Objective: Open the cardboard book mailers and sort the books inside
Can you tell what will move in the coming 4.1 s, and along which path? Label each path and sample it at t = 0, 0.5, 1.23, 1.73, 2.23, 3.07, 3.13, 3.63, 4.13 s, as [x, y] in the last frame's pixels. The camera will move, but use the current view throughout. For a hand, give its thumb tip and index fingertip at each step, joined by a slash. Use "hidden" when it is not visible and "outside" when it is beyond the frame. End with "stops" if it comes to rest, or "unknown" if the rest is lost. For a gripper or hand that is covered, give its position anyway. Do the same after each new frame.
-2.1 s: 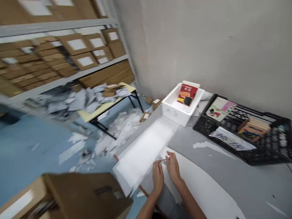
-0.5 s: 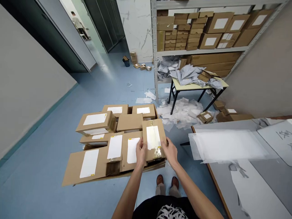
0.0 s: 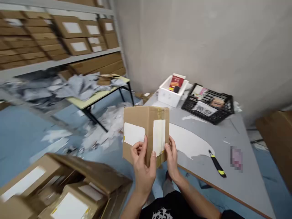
large cardboard box with white labels: [146, 135] [206, 136] hidden hidden [204, 141] stops
medium cardboard box with shiny tape: hidden hidden [83, 211] outside [93, 174] [187, 131] [187, 130] hidden hidden
left hand: [152, 153]/[145, 137] [201, 132]/[202, 128] [115, 194]/[108, 191] outside [86, 200]/[79, 186] [181, 134]/[179, 131] [180, 134]/[178, 132] [118, 188]/[114, 183] outside
right hand: [166, 145]/[168, 137] [215, 141]/[216, 142] [136, 166]/[133, 161] unknown

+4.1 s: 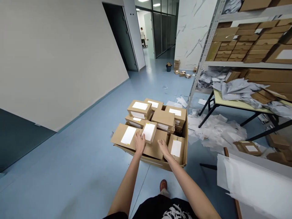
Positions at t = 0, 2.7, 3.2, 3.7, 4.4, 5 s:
small cardboard box with white labels: [149, 132] outside outside outside outside outside
left hand: [144, 135]/[141, 131] outside outside outside outside outside

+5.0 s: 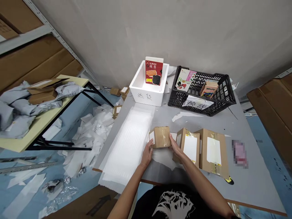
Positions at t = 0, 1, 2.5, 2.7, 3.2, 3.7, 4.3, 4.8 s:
medium cardboard box with shiny tape: [188, 148] [188, 148] [185, 145] [184, 146] [188, 140] [193, 136] [192, 135] [186, 135]
small cardboard box with white labels: [160, 137] [162, 138] [155, 140] stops
left hand: [152, 147]/[154, 142] [155, 143]/[153, 137] [184, 144]/[178, 137] [182, 143]/[179, 138] [183, 139]/[178, 130] [188, 144]/[188, 131] [206, 157]/[215, 145] [177, 140]/[171, 129]
right hand: [171, 133]/[165, 134] [168, 143]/[168, 135] [187, 150]/[193, 143] [188, 148]/[191, 142] [197, 147]/[200, 138] [213, 146]/[203, 137] [211, 146]/[198, 136] [211, 152]/[204, 134]

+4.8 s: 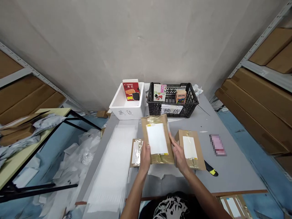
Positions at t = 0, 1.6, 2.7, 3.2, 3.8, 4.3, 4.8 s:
medium cardboard box with shiny tape: [157, 139] [155, 136] [161, 138] [166, 139] [156, 146] [154, 147] [139, 150]
small cardboard box with white labels: [136, 153] [136, 153] [136, 153] [136, 153] [136, 153] [140, 153] [124, 157]
left hand: [149, 145]/[146, 137] [141, 140]/[145, 135] [156, 155]/[150, 142] [157, 165]/[155, 155] [151, 156]/[146, 147] [137, 152]/[134, 148] [121, 155]/[119, 153]

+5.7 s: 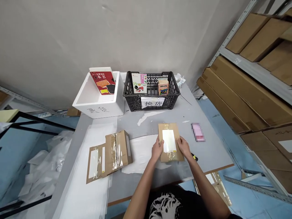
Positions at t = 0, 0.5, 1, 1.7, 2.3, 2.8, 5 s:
large cardboard box with white labels: [170, 142] [167, 134] [165, 132] [160, 127] [161, 132] [158, 129] [169, 146]
left hand: [163, 140]/[160, 135] [160, 136]/[155, 128] [180, 147]/[176, 133] [149, 132]/[149, 130] [151, 121]/[151, 124] [145, 132]/[148, 129] [152, 156]/[154, 161]
right hand: [177, 139]/[176, 136] [178, 132]/[176, 129] [183, 130]/[178, 129] [169, 127]/[166, 118] [170, 114]/[164, 119] [174, 129]/[168, 127] unknown

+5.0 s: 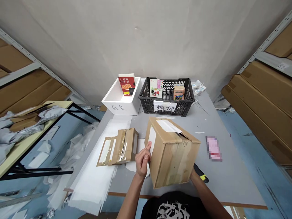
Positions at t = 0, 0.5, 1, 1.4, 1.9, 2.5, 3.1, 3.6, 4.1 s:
large cardboard box with white labels: [171, 152] [172, 151] [166, 144] [162, 153] [162, 150] [163, 148] [164, 146] [170, 145] [171, 147]
black and yellow utility knife: [201, 173] [201, 173] [201, 173] [201, 173] [201, 173] [201, 173] [193, 160] [201, 155] [215, 138]
left hand: [148, 155]/[150, 162] [150, 155]/[152, 155] [149, 150]/[153, 141] [149, 144]/[152, 144] [150, 145]/[151, 143] [154, 151]/[151, 145] [160, 146]/[151, 140] [180, 148]/[172, 132] [178, 155]/[173, 139]

